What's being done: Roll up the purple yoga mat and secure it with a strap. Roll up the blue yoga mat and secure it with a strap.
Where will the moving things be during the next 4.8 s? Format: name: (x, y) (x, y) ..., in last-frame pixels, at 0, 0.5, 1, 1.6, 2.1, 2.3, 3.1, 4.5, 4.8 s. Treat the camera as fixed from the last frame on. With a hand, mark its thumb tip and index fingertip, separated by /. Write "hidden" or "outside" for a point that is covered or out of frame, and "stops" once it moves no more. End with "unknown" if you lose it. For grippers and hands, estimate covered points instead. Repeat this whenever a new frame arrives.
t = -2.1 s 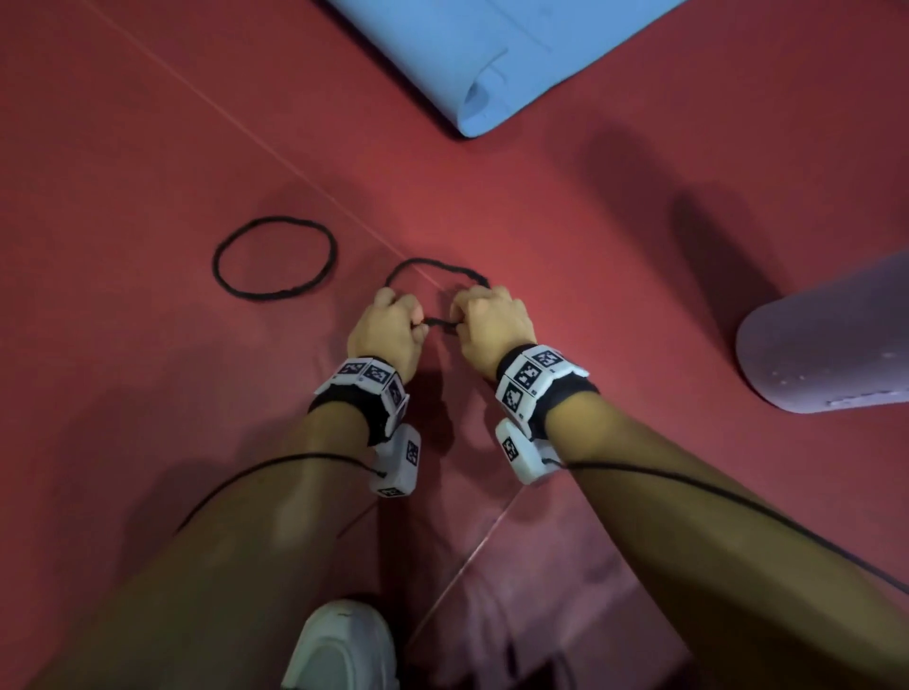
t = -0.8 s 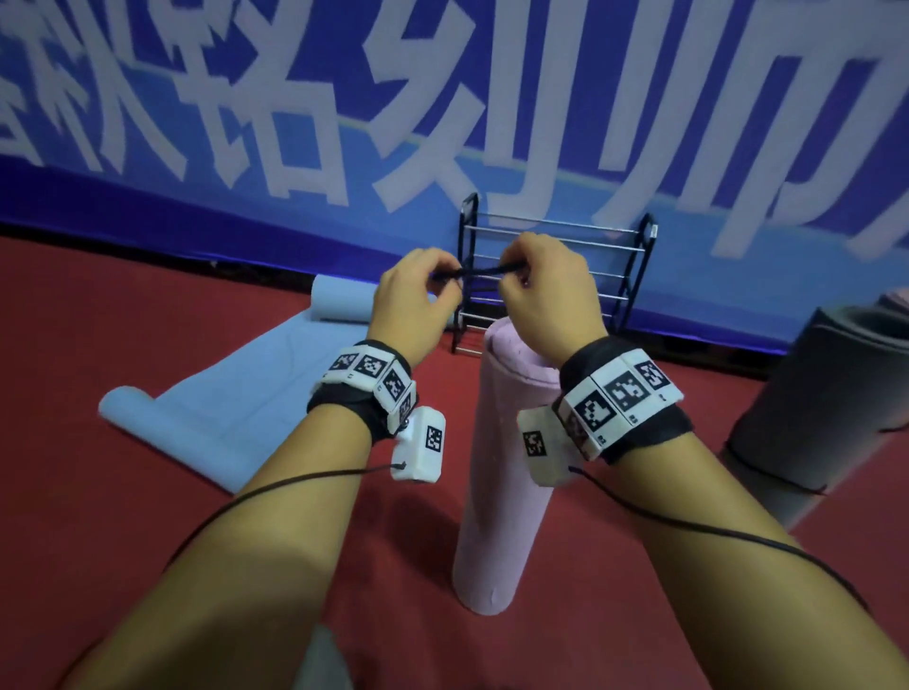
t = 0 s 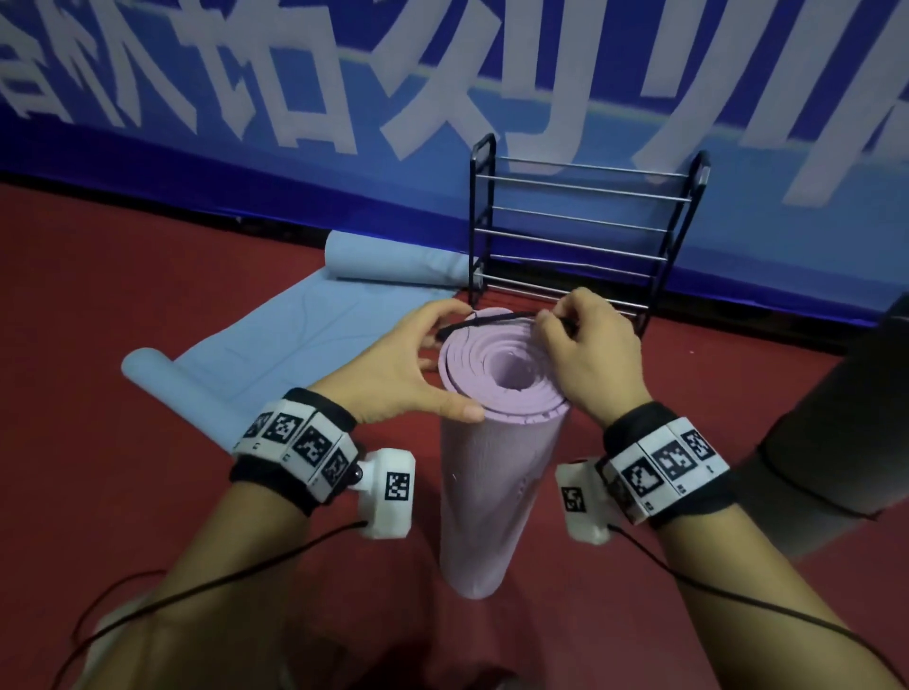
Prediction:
black loop strap: (497, 319) (505, 359) (495, 404) (487, 492) (481, 526) (486, 511) stops
left hand: (484, 410)/(472, 316) (492, 386)/(437, 363) (462, 420)/(436, 428) (437, 496)/(428, 495) (434, 519)/(428, 511) (441, 483)/(433, 471) (302, 347)/(312, 337) outside (10, 285)/(34, 282)
right hand: (543, 313)/(555, 325) (522, 410)/(576, 387) (531, 426)/(543, 435) (517, 501)/(519, 503) (512, 527)/(515, 521) (524, 500)/(525, 500) (333, 384)/(367, 378) outside (42, 315)/(79, 316)

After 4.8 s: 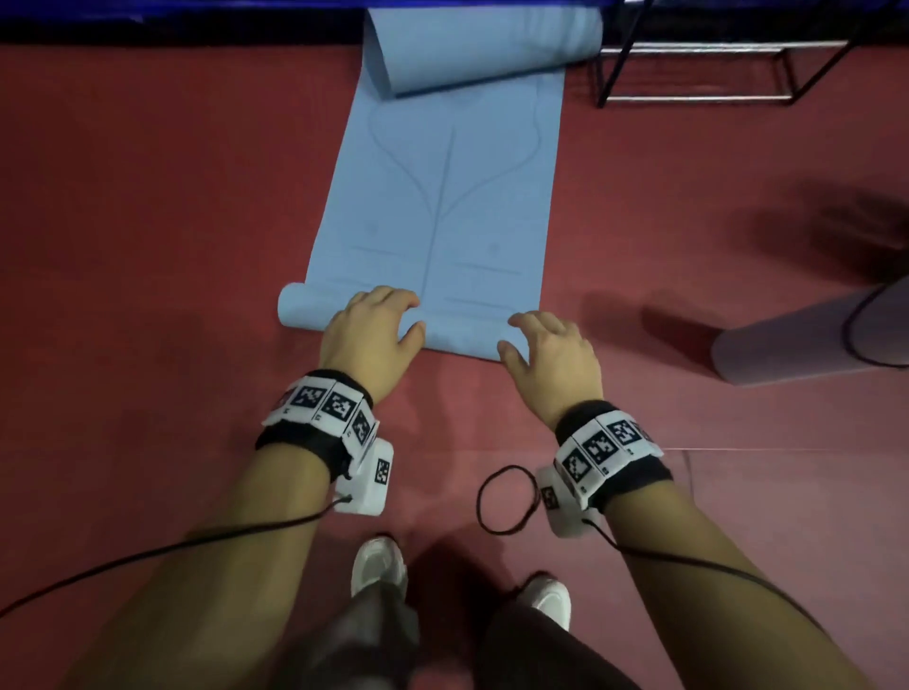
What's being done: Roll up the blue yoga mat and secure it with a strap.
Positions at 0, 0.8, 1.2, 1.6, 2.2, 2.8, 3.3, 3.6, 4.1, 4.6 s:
blue yoga mat: (443, 192) (441, 246) (464, 260) (463, 287) (464, 304) (464, 309) (465, 308) stops
left hand: (419, 325)/(414, 306) (424, 366)/(421, 329) (448, 374)/(448, 345) (450, 390)/(446, 379) (445, 411)/(447, 403) (441, 400)/(441, 398) (440, 390)/(430, 392) (426, 393)/(423, 391) (429, 391)/(425, 389) (427, 383)/(424, 376)
right hand: (502, 347)/(511, 326) (477, 370)/(474, 357) (490, 383)/(491, 351) (474, 397)/(472, 384) (478, 413)/(475, 407) (474, 400)/(476, 394) (475, 398)/(478, 391) (475, 393)/(479, 385) (476, 387)/(481, 381) (474, 386)/(481, 379)

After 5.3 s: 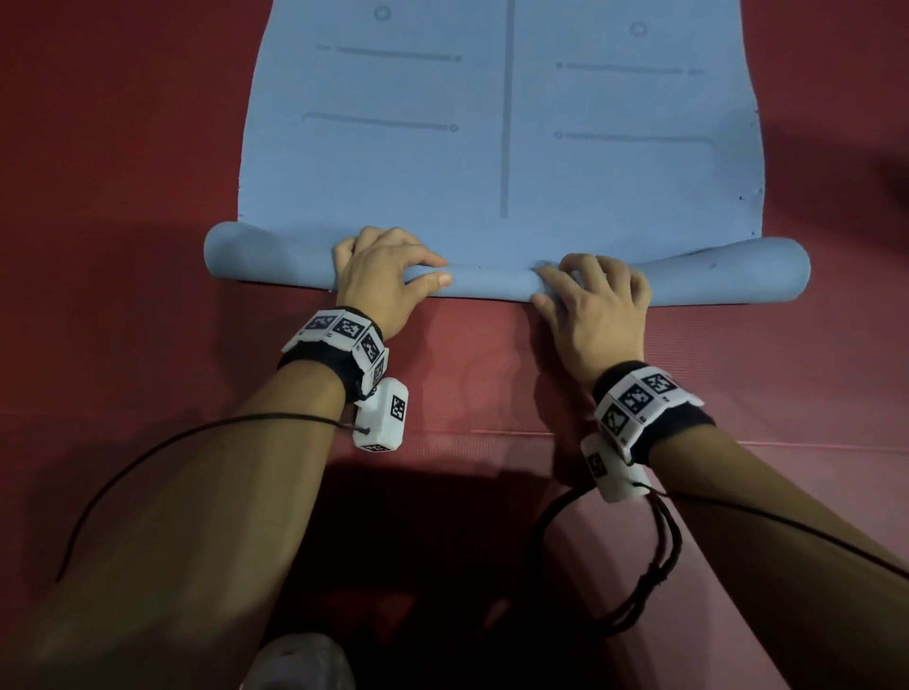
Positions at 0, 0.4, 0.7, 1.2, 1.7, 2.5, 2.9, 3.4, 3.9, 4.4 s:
blue yoga mat: (506, 154) (507, 143) (508, 129) (508, 122) (515, 206) (519, 217) (522, 201) (524, 193) (521, 174) (523, 158)
left hand: (447, 270)/(441, 263) (477, 270)/(473, 255) (469, 248)/(471, 237) (473, 249)/(467, 219) (485, 359)/(483, 332) (469, 327)/(469, 325) (471, 330)/(456, 317) (471, 293)/(454, 302) (477, 269)/(460, 288) (507, 306)/(460, 278)
right hand: (538, 291)/(543, 273) (540, 264)/(539, 250) (534, 248)/(536, 237) (519, 244)/(533, 231) (531, 360)/(546, 346) (538, 342)/(553, 330) (542, 318)/(551, 324) (542, 308)/(552, 312) (548, 289)/(550, 291) (507, 317)/(531, 280)

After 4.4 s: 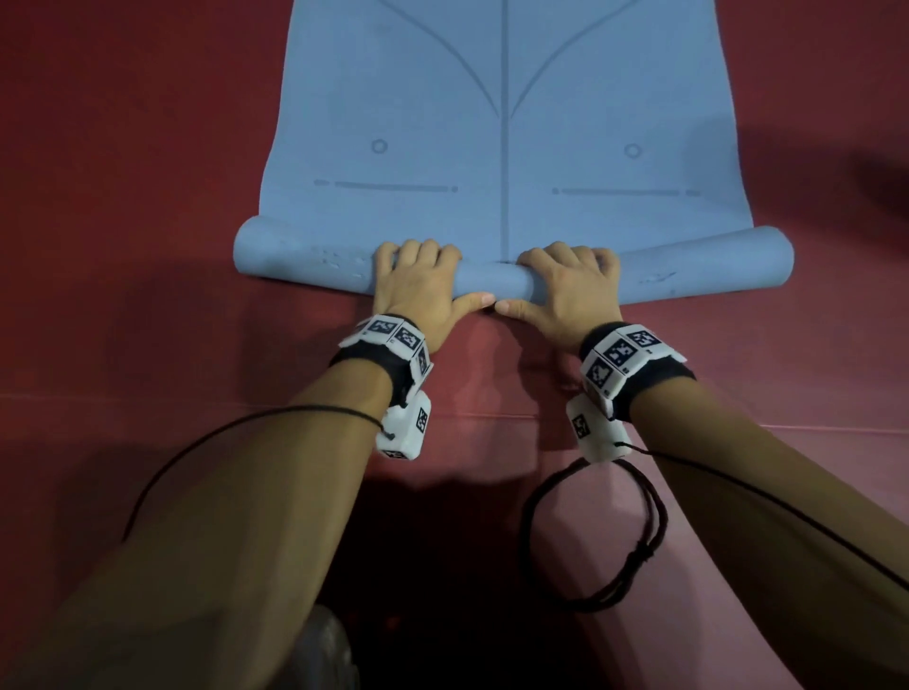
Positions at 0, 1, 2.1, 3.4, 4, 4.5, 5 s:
blue yoga mat: (506, 156) (499, 223) (499, 185) (494, 154) (486, 237) (484, 209) (485, 189)
left hand: (494, 293)/(452, 271) (470, 353)/(445, 349) (467, 290)/(451, 293) (496, 316)/(468, 268) (488, 373)/(461, 350) (464, 300)/(451, 320) (468, 285)/(450, 300)
right hand: (494, 303)/(519, 272) (522, 342)/(536, 344) (526, 290)/(533, 302) (489, 320)/(512, 273) (503, 363)/(512, 349) (510, 309)/(518, 314) (515, 279)/(523, 302)

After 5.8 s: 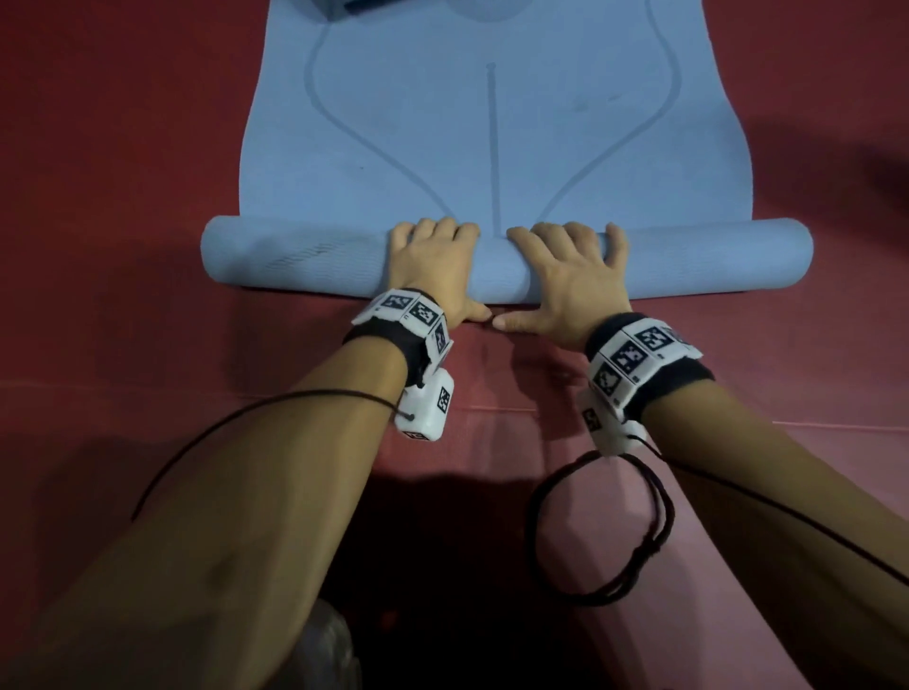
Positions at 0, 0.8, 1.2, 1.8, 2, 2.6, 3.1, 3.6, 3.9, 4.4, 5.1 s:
blue yoga mat: (496, 156) (486, 224) (490, 216) (491, 186) (490, 178) (488, 152) (486, 136) (484, 221) (488, 221) (485, 188) (487, 156)
left hand: (490, 312)/(471, 237) (478, 404)/(467, 353) (483, 340)/(457, 320) (464, 293)/(450, 281) (462, 262)/(449, 276) (471, 321)/(455, 231) (449, 301)/(455, 232) (446, 408)/(455, 347) (486, 388)/(465, 340) (451, 280)/(434, 310) (452, 233)/(441, 256)
right hand: (495, 318)/(517, 243) (493, 399)/(514, 337) (510, 324)/(517, 323) (518, 274)/(526, 289) (520, 255)/(525, 275) (499, 229)/(508, 227) (527, 289)/(511, 232) (508, 415)/(509, 332) (498, 364)/(512, 339) (514, 298)/(520, 301) (511, 271)/(521, 249)

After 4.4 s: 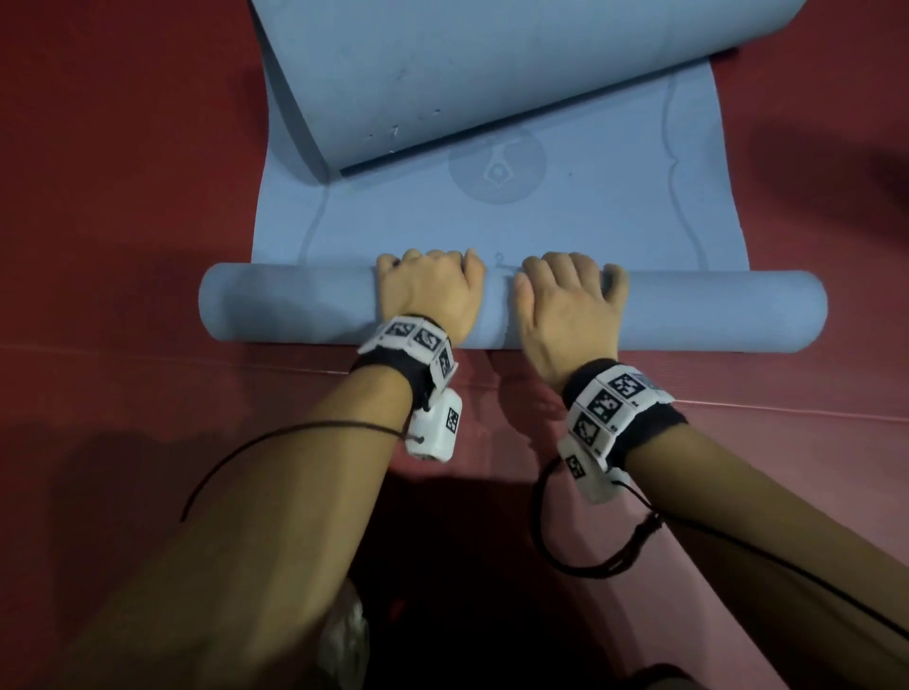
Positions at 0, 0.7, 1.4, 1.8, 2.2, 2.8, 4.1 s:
blue yoga mat: (501, 174) (504, 144) (511, 126) (532, 186) (537, 224) (547, 184) (543, 190)
left hand: (466, 260)/(449, 291) (469, 217)/(457, 240) (448, 281)/(459, 202) (478, 362)/(483, 292) (535, 324)/(499, 298) (492, 238)/(473, 263) (494, 333)/(497, 254)
right hand: (526, 277)/(532, 283) (524, 253)/(534, 234) (527, 275)/(519, 210) (544, 366)/(544, 291) (544, 324)/(556, 304) (559, 256)/(560, 269) (545, 338)/(547, 265)

